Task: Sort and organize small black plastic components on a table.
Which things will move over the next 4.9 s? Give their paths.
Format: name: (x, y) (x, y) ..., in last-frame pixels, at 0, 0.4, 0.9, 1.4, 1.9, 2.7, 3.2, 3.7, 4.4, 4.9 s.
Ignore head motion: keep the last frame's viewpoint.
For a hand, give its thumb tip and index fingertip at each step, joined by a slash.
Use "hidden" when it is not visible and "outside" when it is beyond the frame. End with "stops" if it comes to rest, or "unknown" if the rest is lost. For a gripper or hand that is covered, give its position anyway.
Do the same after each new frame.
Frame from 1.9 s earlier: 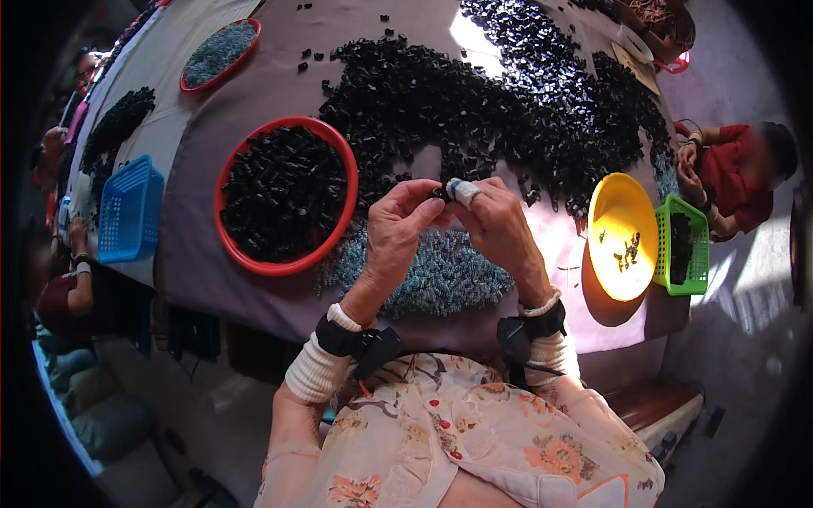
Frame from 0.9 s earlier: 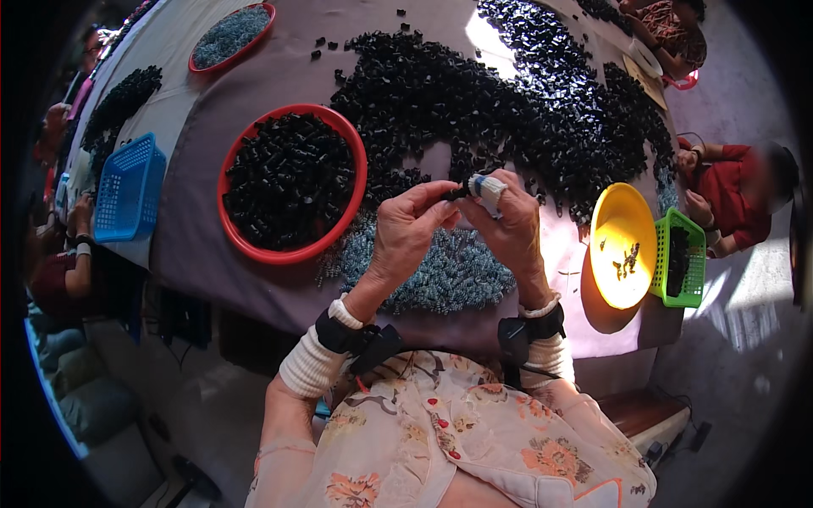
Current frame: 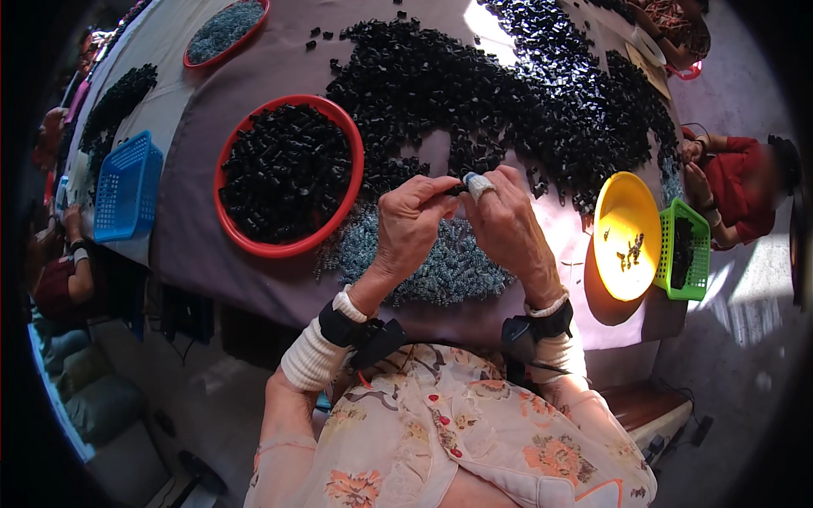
small black plastic clip piece: hidden hidden hidden hidden hidden hidden (433, 192) (435, 198) (443, 207) (448, 214)
left hand: (450, 198)/(456, 183) (448, 204)/(456, 192) (446, 191)/(461, 205) (450, 197)/(463, 214) (437, 203)/(456, 213) (362, 171)/(375, 170) (424, 189)/(433, 182) (431, 203)/(436, 193) (442, 219)/(446, 204) (445, 221)/(451, 207)
right hand: (468, 198)/(473, 195) (467, 211)/(469, 204) (454, 212)/(470, 200) (452, 216)/(471, 209) (439, 219)/(451, 206) (490, 205)/(498, 197) (459, 196)/(466, 190) (462, 199)/(467, 193) (463, 210)/(472, 208) (460, 215)/(466, 211)

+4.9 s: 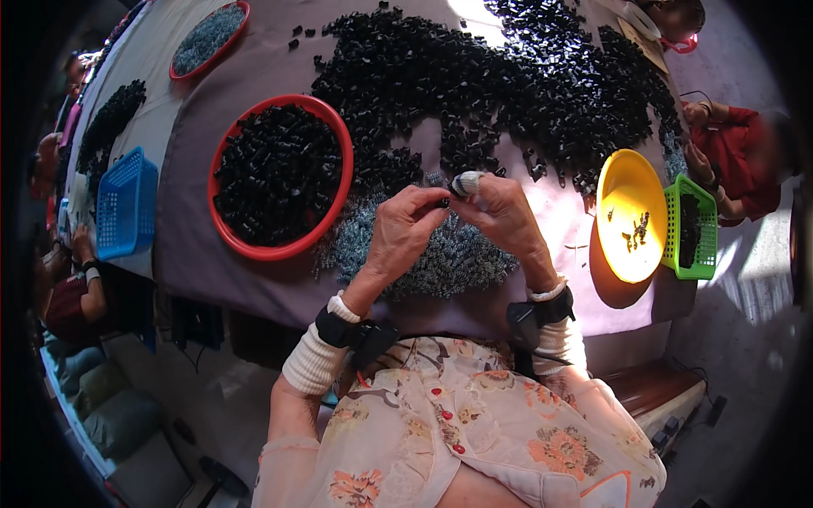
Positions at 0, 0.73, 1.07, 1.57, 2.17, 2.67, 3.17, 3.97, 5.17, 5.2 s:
small black plastic clip piece: (443, 203) (438, 218) (436, 218) (435, 211) (433, 202) (418, 198) (418, 194) (425, 166) (440, 173) (440, 174)
left hand: (441, 211)/(445, 196) (437, 228)/(442, 211) (432, 228)/(437, 214) (428, 223)/(434, 210) (430, 214)/(435, 198) (419, 207)/(425, 191) (420, 203)/(424, 189) (430, 172)/(437, 162) (440, 181)/(444, 164) (441, 182)/(444, 165)
right hand: (455, 203)/(461, 199) (446, 218)/(452, 204) (444, 219)/(443, 206) (437, 211)/(437, 200) (441, 188)/(434, 184) (462, 193)/(458, 176) (489, 162)/(484, 155) (443, 181)/(450, 166) (451, 182)/(459, 169) (452, 182)/(460, 170)

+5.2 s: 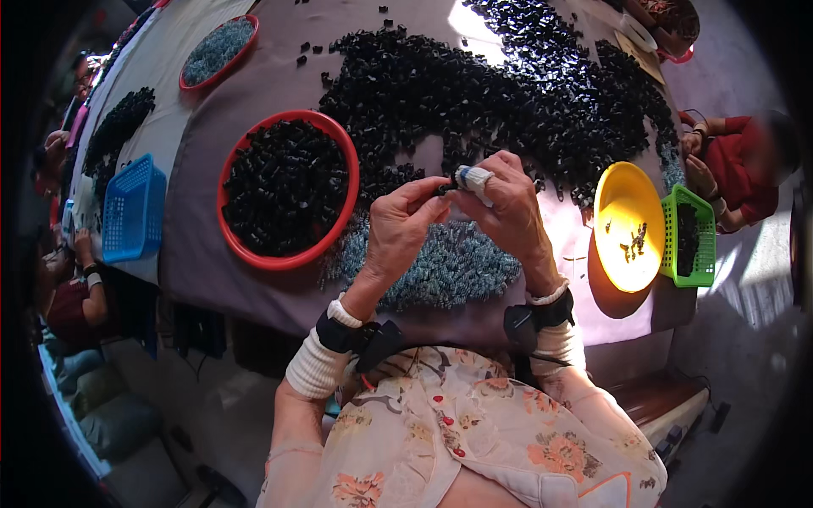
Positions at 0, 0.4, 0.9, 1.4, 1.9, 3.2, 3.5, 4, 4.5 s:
small black plastic clip piece: (442, 189) (444, 197) (447, 199) (449, 199) (449, 203) hidden (447, 204) stops
left hand: (442, 197)/(446, 180) (442, 205)/(444, 187) (441, 209)/(446, 193) stops
right hand: (453, 197)/(461, 185) (455, 204)/(461, 193) (460, 204)/(463, 196) (460, 207)/(465, 195) (461, 211)/(467, 201) (464, 207)/(469, 197) (457, 210)/(462, 201) (460, 214)/(463, 207) (462, 217)/(463, 214)

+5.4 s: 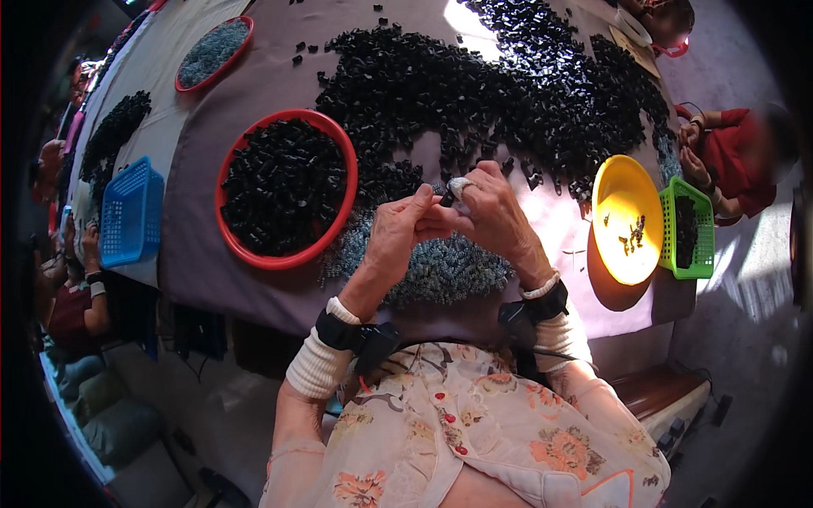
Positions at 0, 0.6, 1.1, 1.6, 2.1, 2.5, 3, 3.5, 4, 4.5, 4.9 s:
small black plastic clip piece: hidden hidden hidden (431, 191) (438, 200) (450, 218) (456, 228) (397, 196) (404, 194) (423, 194) (427, 197)
left hand: (425, 189)/(445, 208) (298, 172)/(323, 170) (390, 177)/(398, 174) (420, 188)/(431, 186) (430, 200)/(437, 192) (447, 219)/(452, 208) (454, 233)/(460, 220) (394, 201)/(398, 191) (400, 200)/(404, 189) (419, 199)/(423, 188) (425, 201)/(428, 192)
right hand: (441, 211)/(463, 205) (465, 190)/(475, 184) (456, 182)/(458, 176) (470, 197)/(468, 192) (460, 203)/(466, 197) (460, 218)/(462, 208) (462, 228)/(466, 218) (445, 200)/(443, 190) (469, 169)/(470, 163) (459, 168)/(466, 162) (446, 208)/(452, 198)

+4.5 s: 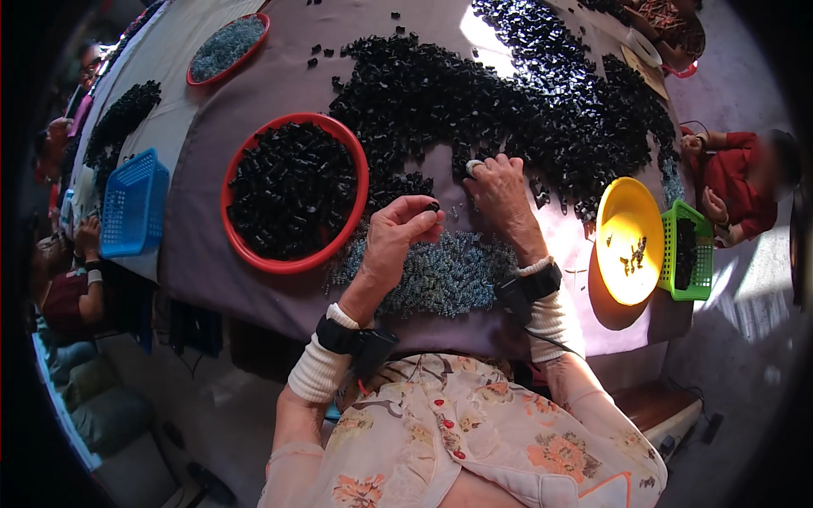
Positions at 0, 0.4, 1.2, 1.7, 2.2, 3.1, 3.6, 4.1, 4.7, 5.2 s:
small black plastic clip piece: (433, 207) (437, 210) (451, 200) (452, 204) (452, 207) (447, 211) (454, 207) (453, 212) hidden hidden
left hand: (429, 212)/(433, 201) (434, 214)/(437, 205) (450, 206)/(452, 195) (453, 212)/(454, 194) (449, 217)/(454, 199) (443, 219)/(446, 205) (444, 201)/(456, 207) (439, 203)/(456, 217) (320, 178)/(342, 173) (392, 191)/(405, 189)
right hand: (468, 182)/(476, 177) (454, 222)/(461, 213) (471, 214)/(479, 203) (463, 213)/(469, 202) (471, 217)/(470, 206) (471, 219)/(465, 216) (457, 219)/(468, 203) (452, 222)/(468, 214) (501, 198)/(513, 194) (477, 212)/(483, 203)

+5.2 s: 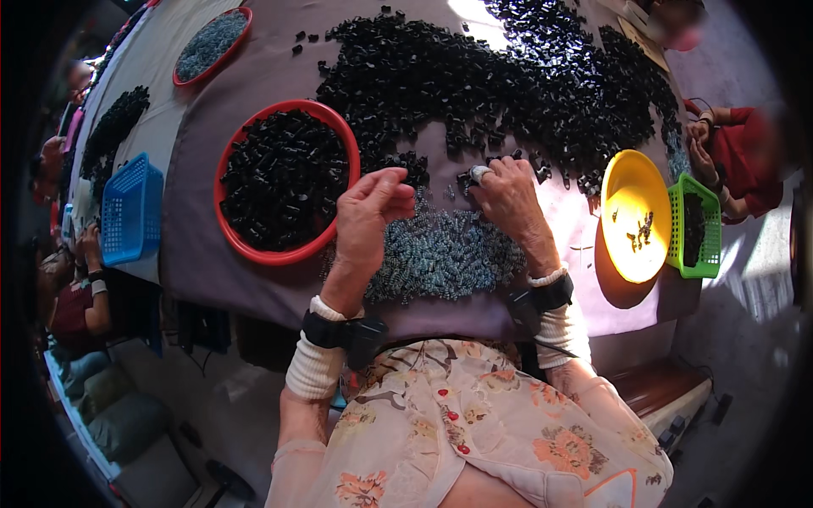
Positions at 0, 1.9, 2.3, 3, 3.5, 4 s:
small black plastic clip piece: hidden (439, 199) (448, 211) (450, 209) (424, 195) (407, 186)
left hand: (383, 174)/(396, 170) (432, 201)/(440, 192) (447, 218)/(452, 202) (450, 219)/(453, 200) (427, 205)/(431, 191) (407, 190)/(410, 179)
right hand: (475, 189)/(480, 180) (451, 204)/(459, 198) (458, 209)/(460, 199) (460, 205)/(453, 189) (445, 168)/(446, 161) (440, 166)/(438, 163)

